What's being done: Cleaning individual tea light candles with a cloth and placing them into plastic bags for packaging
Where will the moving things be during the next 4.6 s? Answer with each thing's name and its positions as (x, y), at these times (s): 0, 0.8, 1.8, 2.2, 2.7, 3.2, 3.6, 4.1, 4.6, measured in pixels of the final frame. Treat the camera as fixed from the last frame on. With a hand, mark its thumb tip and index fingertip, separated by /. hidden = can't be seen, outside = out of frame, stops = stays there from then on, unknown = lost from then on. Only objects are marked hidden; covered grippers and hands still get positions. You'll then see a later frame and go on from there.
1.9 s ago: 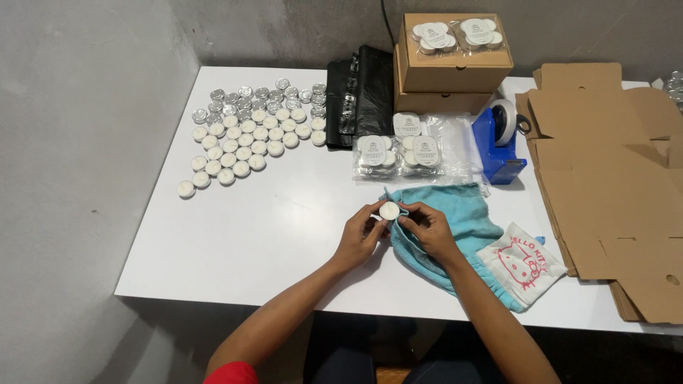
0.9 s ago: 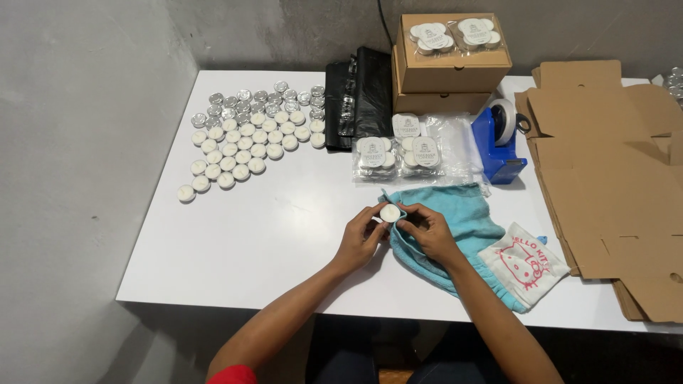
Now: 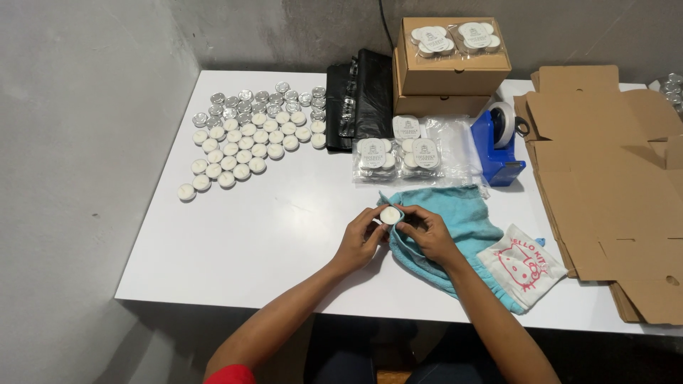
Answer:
white tea light candle: (390, 215) (388, 214) (371, 198) stops
white tea light candle: (186, 192) (186, 192) (186, 192) (186, 192) (185, 194) (218, 188) (405, 199) (394, 209) (396, 209)
left hand: (385, 224)/(388, 204) (385, 223)/(384, 205) (370, 210)/(359, 191) (317, 212)/(303, 197) (195, 202)/(168, 197) (233, 194)/(204, 184) (409, 212)/(398, 190) (396, 220)/(391, 200) (396, 220)/(392, 200)
right hand: (394, 223)/(393, 208) (400, 221)/(398, 212) (409, 211)/(408, 201) (407, 210)/(406, 201) (406, 213)/(404, 204) (404, 213)/(402, 204) (418, 204)/(416, 191) (404, 217)/(403, 207) (400, 219)/(400, 202)

